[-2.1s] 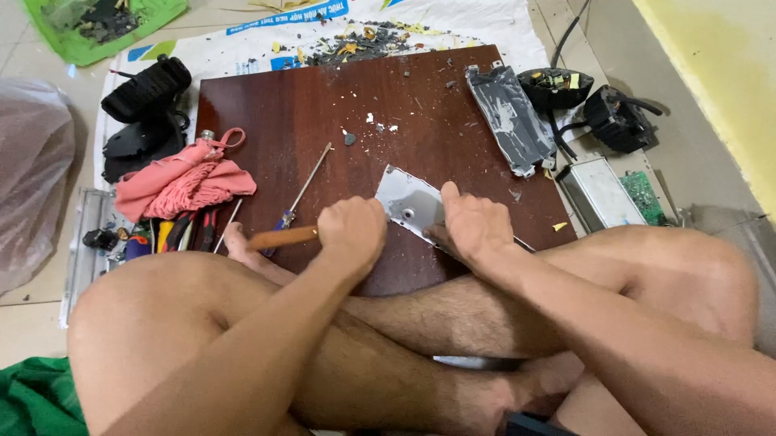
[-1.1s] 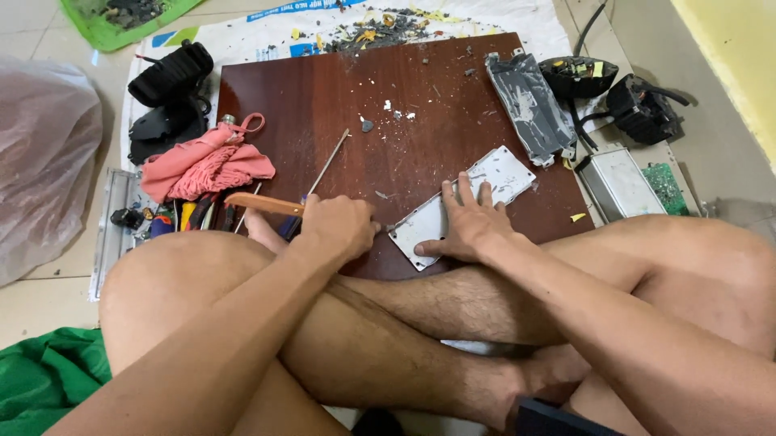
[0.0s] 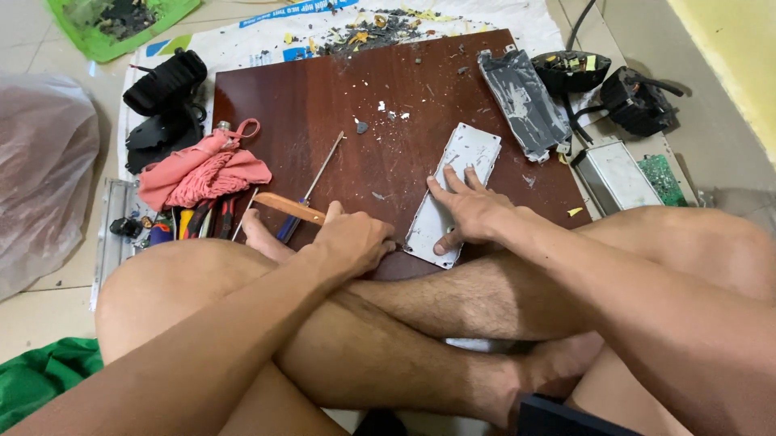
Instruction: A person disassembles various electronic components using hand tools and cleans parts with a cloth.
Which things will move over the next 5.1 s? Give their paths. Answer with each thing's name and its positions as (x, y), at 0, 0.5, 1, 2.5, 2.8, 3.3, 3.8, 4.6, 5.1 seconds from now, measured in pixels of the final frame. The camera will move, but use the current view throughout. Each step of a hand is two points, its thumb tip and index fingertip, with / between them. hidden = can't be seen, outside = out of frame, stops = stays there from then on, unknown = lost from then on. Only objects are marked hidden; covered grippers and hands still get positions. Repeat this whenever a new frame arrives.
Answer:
silver rectangular metal plate: (453, 194) (456, 193) (452, 193) (462, 193) (463, 194) (463, 193) (461, 195) (461, 194) (438, 222)
wooden-handled knife: (327, 219) (324, 221) (331, 220) (318, 224) (331, 213) (325, 216) (320, 221) (322, 218) (308, 223)
left hand: (385, 245)/(382, 247) (385, 244)/(380, 244) (392, 243)/(385, 244) (375, 229)/(372, 237) (380, 223)/(384, 230) (377, 222)/(379, 231) (369, 226)/(371, 235) (371, 224)/(376, 233) (358, 216)/(360, 223)
right hand: (434, 256)/(429, 179) (435, 255)/(431, 180) (437, 254)/(428, 181) (421, 240)/(442, 173) (423, 242)/(444, 176) (421, 244)/(443, 176) (421, 243)/(443, 177) (421, 243)/(440, 174) (413, 232)/(440, 175)

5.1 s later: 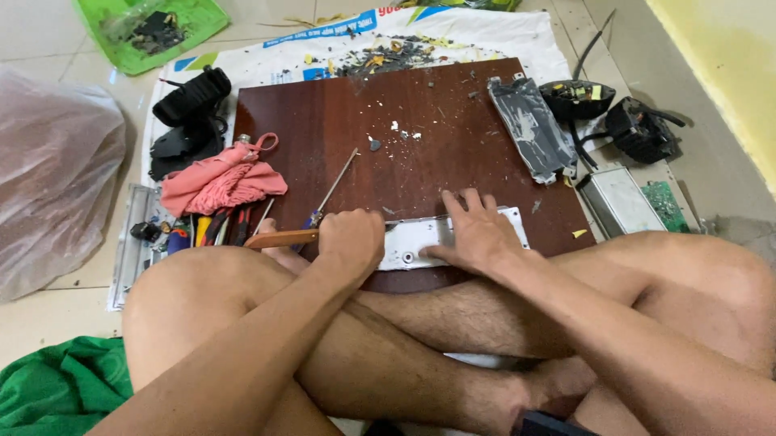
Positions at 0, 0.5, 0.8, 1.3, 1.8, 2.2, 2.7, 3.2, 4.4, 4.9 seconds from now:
silver rectangular metal plate: (444, 239) (445, 238) (442, 237) (438, 231) (456, 209) (475, 182) (493, 165) (492, 191) (472, 194) (475, 205)
wooden-handled knife: (319, 234) (334, 229) (339, 221) (320, 228) (321, 221) stops
pink cloth: (222, 180) (222, 180) (222, 180) (222, 180) (222, 180) (259, 169) (489, 249) (465, 245) (459, 268) (434, 264)
left hand: (366, 228)/(367, 236) (360, 224)/(363, 231) (353, 222)/(354, 230) (355, 225)/(353, 233) (291, 163)/(277, 152) (250, 160)/(243, 169) (501, 205)/(501, 195) (458, 197)/(447, 194) (462, 250)/(456, 251) (449, 213)/(432, 221)
right hand: (419, 247)/(447, 193) (461, 264)/(464, 226) (456, 264)/(464, 223) (452, 266)/(469, 222) (490, 204)/(486, 209) (503, 181)/(482, 187) (535, 172)/(514, 176) (518, 175)/(489, 193) (504, 184)/(481, 206) (498, 180)/(469, 206)

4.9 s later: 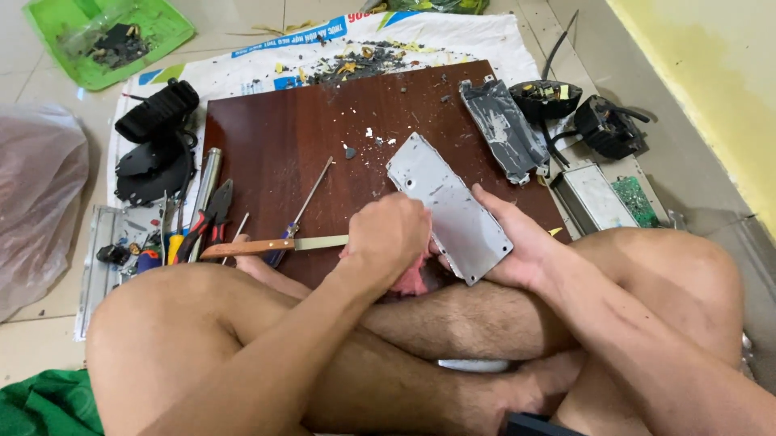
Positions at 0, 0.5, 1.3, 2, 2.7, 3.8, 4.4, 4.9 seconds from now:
silver rectangular metal plate: (450, 208) (450, 216) (456, 224) (451, 220) (455, 218) (465, 211) (443, 254) (460, 213)
pink cloth: (406, 276) (396, 243) (441, 227) (367, 234) (373, 231) (317, 209) (344, 233) (74, 128)
left hand: (424, 218)/(408, 228) (393, 177)/(387, 168) (438, 228)/(453, 216) (346, 177)/(346, 170) (357, 176)/(360, 169) (254, 169)/(252, 166) (329, 206)/(331, 182) (57, 114)/outside
right hand: (471, 182)/(444, 210) (468, 189)/(441, 208) (475, 190)/(459, 211) (475, 183)/(442, 215) (476, 184)/(444, 208) (495, 179)/(454, 199) (459, 211)/(425, 246) (493, 203)/(442, 208)

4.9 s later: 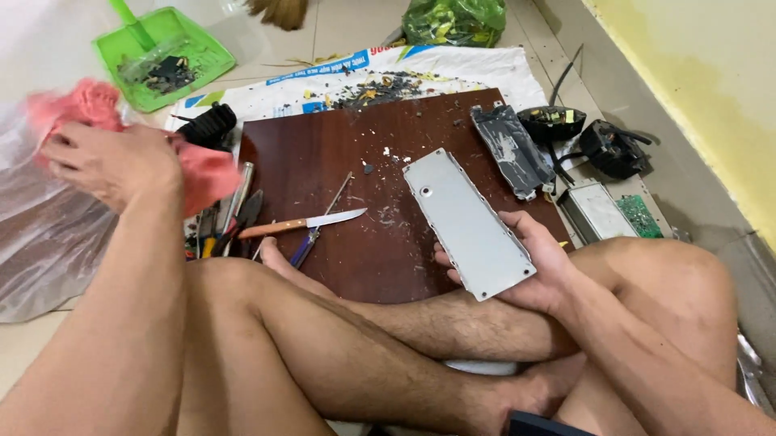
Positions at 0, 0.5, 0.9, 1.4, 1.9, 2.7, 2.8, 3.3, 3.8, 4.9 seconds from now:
silver rectangular metal plate: (468, 224) (594, 165) (689, 222) (690, 237) (681, 229) (657, 208) stops
wooden-handled knife: (303, 223) (333, 216) (333, 218) (333, 222) (321, 233) (311, 232) stops
pink cloth: (139, 143) (139, 228) stops
green circuit board: (639, 217) (639, 217) (639, 217) (639, 217) (643, 236) (567, 229) (575, 230) (556, 240) (636, 233) hidden
left hand: (126, 131)/(72, 130) (317, 233)/(317, 216) (332, 242)/(328, 235) (338, 253)/(331, 243) (337, 252)/(321, 246) (367, 239)/(365, 240) (408, 237)/(408, 246) (524, 251)/(526, 240) (530, 225)/(533, 238) (439, 264)/(432, 267)
right hand: (500, 217)/(453, 222) (612, 190)/(632, 164) (739, 239)/(747, 247) (680, 255)/(669, 238) (647, 207)/(641, 204) (571, 234)/(585, 229) (583, 246)/(586, 232) (545, 300)/(546, 264) outside (609, 244)/(627, 244)

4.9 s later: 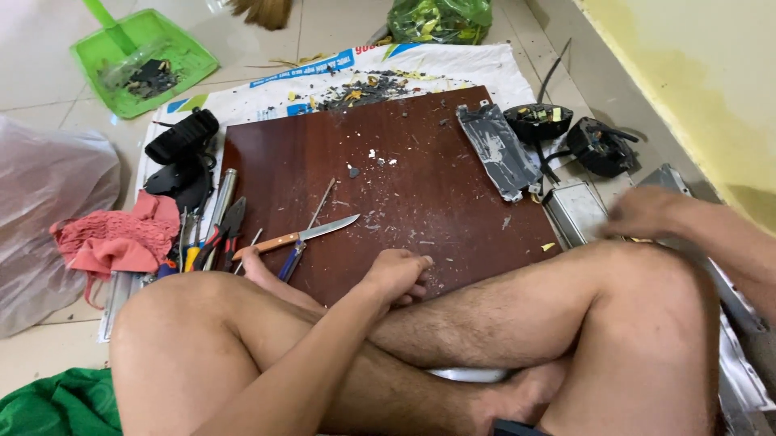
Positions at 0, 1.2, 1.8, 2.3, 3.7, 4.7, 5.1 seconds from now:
wooden-handled knife: (297, 236) (239, 232) (245, 217) stops
pink cloth: (118, 239) (118, 239) (129, 213) (466, 247) (363, 239) (391, 158) (346, 249)
long blue-handled screwdriver: (308, 228) (248, 231) (250, 223) stops
left hand: (428, 264)/(422, 267) (246, 219)/(219, 217) (66, 150)/(2, 145) (461, 280)/(461, 270) (334, 238)/(333, 229) (394, 173)/(375, 166) (346, 262)/(327, 271)
right hand: (599, 239)/(618, 238) (504, 247)/(516, 238) (504, 241)/(503, 232) (498, 240)/(502, 241) (482, 243)/(488, 234) (488, 236)/(492, 232) (481, 255)/(490, 236)

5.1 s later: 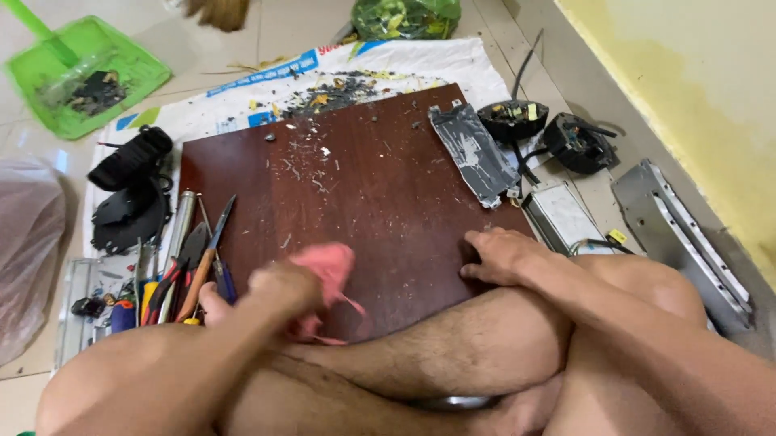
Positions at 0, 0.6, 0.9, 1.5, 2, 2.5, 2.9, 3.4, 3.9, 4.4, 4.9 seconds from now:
pink cloth: (320, 279) (260, 97) (90, 195) (85, 275) stops
long blue-handled screwdriver: (215, 251) (215, 251) (215, 251) (215, 251) (214, 249) (319, 304) (334, 315) (350, 310) (354, 300) (370, 315) (378, 315)
round black finned housing with cable: (577, 143) (577, 143) (582, 150) (474, 187) (377, 259) (413, 250) (411, 256) (409, 267) (411, 263) (406, 268) (404, 282)
left hand: (323, 287)/(305, 298) (223, 107)/(225, 108) (69, 204)/(56, 221) (203, 276)/(208, 288) (231, 251)/(222, 253) (308, 323)/(322, 307) (312, 332)/(333, 324) (331, 316)/(331, 310) (348, 319)/(356, 311) (359, 335)/(373, 323) (373, 349)/(374, 346)
right hand: (464, 271)/(471, 249) (538, 161)/(527, 167) (590, 160)/(572, 172) (507, 188)/(511, 185) (389, 246)/(411, 238) (421, 241)/(424, 214) (418, 245)/(421, 219) (413, 256)/(411, 228) (423, 245)/(430, 229) (427, 229)/(423, 250) (411, 252)/(415, 264)

